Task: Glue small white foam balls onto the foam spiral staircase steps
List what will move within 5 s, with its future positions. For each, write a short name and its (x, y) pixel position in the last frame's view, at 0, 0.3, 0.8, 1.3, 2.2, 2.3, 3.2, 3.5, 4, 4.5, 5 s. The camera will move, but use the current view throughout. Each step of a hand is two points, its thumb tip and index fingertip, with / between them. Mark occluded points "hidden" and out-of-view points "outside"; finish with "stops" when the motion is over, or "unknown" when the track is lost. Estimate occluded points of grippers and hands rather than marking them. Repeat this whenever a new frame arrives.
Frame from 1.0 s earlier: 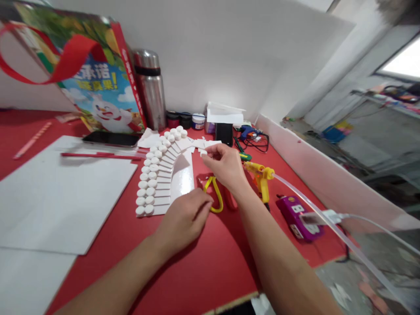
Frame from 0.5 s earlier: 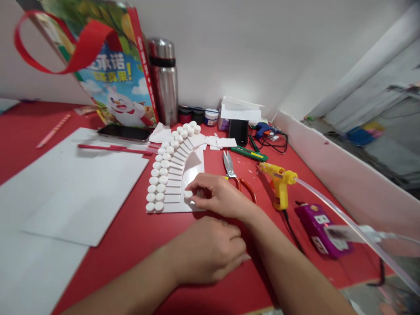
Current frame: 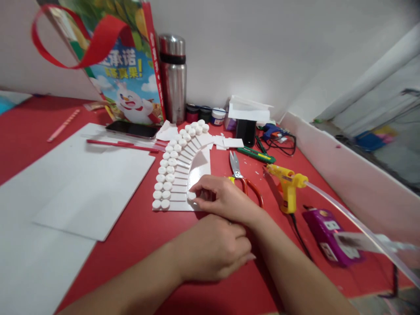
small white foam disc: (192, 196) (191, 196) (190, 196) (191, 195) (207, 174) (210, 170) (219, 162) (219, 162) (218, 163) (213, 153) (201, 156)
left hand: (255, 257)/(238, 255) (255, 258)/(239, 256) (255, 255)/(239, 254) (259, 263)/(239, 261) (233, 214)/(228, 214) (228, 211)/(225, 211) (247, 241)/(233, 240) (247, 258)/(229, 258) (233, 226)/(228, 232) (246, 258)/(225, 253) (245, 248)/(226, 250)
right hand: (195, 201)/(190, 197) (195, 201)/(191, 197) (195, 200)/(190, 197) (194, 199)/(190, 196) (210, 177)/(207, 174) (213, 174)/(210, 170) (222, 164)/(219, 163) (221, 164)/(219, 163) (220, 166)/(217, 164) (214, 155)/(213, 157) (203, 158)/(200, 157)

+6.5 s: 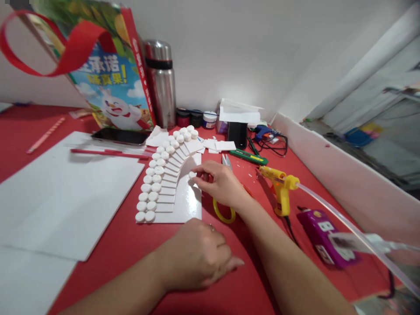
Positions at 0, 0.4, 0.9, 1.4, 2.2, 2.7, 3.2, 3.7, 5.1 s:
small white foam disc: (192, 175) (197, 165) (194, 158) (190, 159) (190, 159) (190, 160) (191, 160) (199, 150) hidden
left hand: (241, 261)/(220, 262) (231, 235)/(213, 244) (228, 232)/(213, 244) (229, 234)/(214, 244) (230, 236)/(214, 246) (230, 237)/(214, 246) (230, 235)/(214, 246) (226, 231)/(212, 243) (219, 220)/(210, 231)
right hand: (195, 179)/(192, 175) (199, 169)/(196, 167) (197, 162)/(193, 160) (193, 163)/(189, 161) (195, 163)/(189, 161) (195, 164)/(189, 162) (196, 164)/(190, 161) (202, 153)/(198, 151) (194, 163)/(190, 163)

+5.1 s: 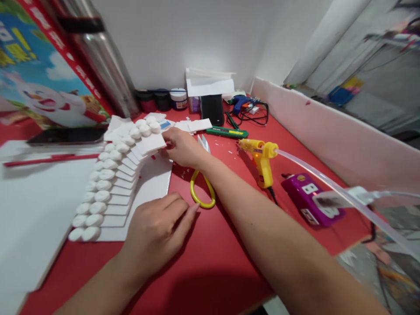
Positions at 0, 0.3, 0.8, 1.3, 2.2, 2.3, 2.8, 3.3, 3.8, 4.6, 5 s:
small white foam disc: hidden hidden hidden hidden hidden hidden (176, 144) (175, 147) (175, 147) (170, 152) (167, 155)
white foam spiral staircase model: (126, 178) (126, 178) (127, 176) (126, 176) (126, 176) (131, 174) (133, 177) (133, 177) (132, 177) (140, 173) (141, 173)
left hand: (193, 207)/(186, 221) (193, 207)/(185, 221) (194, 207)/(187, 220) (194, 207)/(188, 220) (208, 217)/(196, 230) (212, 217)/(200, 229) (214, 249)/(192, 251) (158, 233)/(179, 230) (162, 244)/(184, 237) (192, 239)/(199, 242) (191, 233)/(199, 239)
right hand: (163, 150)/(159, 151) (160, 151)/(156, 152) (160, 151)/(158, 151) (160, 149)/(162, 151) (168, 148)/(164, 147) (170, 147)/(167, 146) (177, 147)/(177, 146) (177, 149)/(175, 148) (178, 149)/(173, 146) (172, 154)/(169, 152) (170, 158)/(164, 156)

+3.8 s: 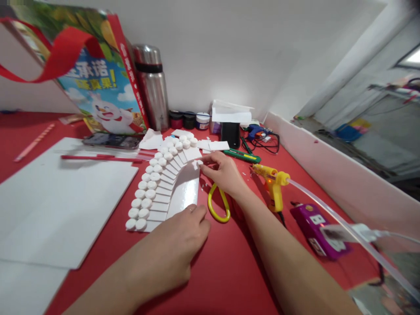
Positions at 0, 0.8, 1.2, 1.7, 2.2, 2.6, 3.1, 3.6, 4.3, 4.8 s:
small white foam disc: (199, 163) (195, 167) (192, 169) (189, 165) (188, 165) (189, 164) (195, 163) (209, 154) (197, 138) (194, 140)
left hand: (182, 249)/(201, 246) (208, 249)/(214, 253) (208, 243)/(214, 250) (212, 241)/(218, 249) (214, 238)/(220, 249) (211, 243)/(218, 251) (212, 244)/(219, 249) (210, 244)/(216, 249) (208, 241)/(212, 248) (209, 240)/(214, 247)
right hand: (202, 165)/(198, 162) (196, 169)/(194, 167) (194, 172)/(189, 169) (192, 168)/(188, 166) (189, 165)/(187, 166) (191, 166)/(190, 166) (198, 166)/(196, 166) (211, 157)/(209, 154) (201, 142)/(199, 139) (197, 144)/(195, 141)

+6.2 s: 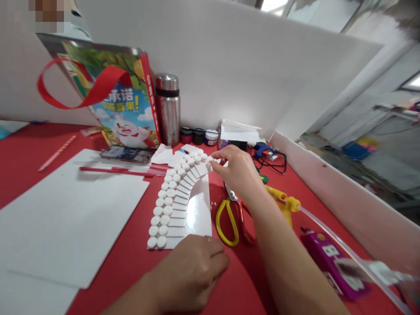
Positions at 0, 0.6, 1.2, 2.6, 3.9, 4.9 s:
small white foam disc: (209, 159) (209, 160) (208, 160) (210, 228) (201, 182) hidden
left hand: (216, 267)/(222, 275) (216, 266)/(220, 276) (216, 267)/(221, 275) outside (216, 245)/(218, 250) (216, 245)/(217, 250)
right hand: (214, 161)/(210, 161) (212, 163)/(208, 164) (211, 163)/(208, 163) (216, 233)/(209, 227) (203, 183)/(197, 180) (195, 183)/(200, 178)

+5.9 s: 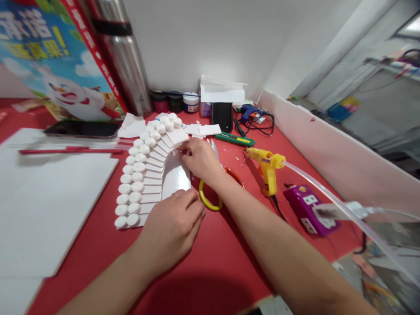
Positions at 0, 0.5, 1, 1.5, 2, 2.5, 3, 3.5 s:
right hand: (180, 152)/(177, 151) (180, 153)/(174, 151) (178, 152)/(180, 151) (180, 153)/(181, 155) (187, 156)/(175, 151) (195, 152)/(181, 144) (197, 153)/(183, 152) (215, 142)/(205, 135)

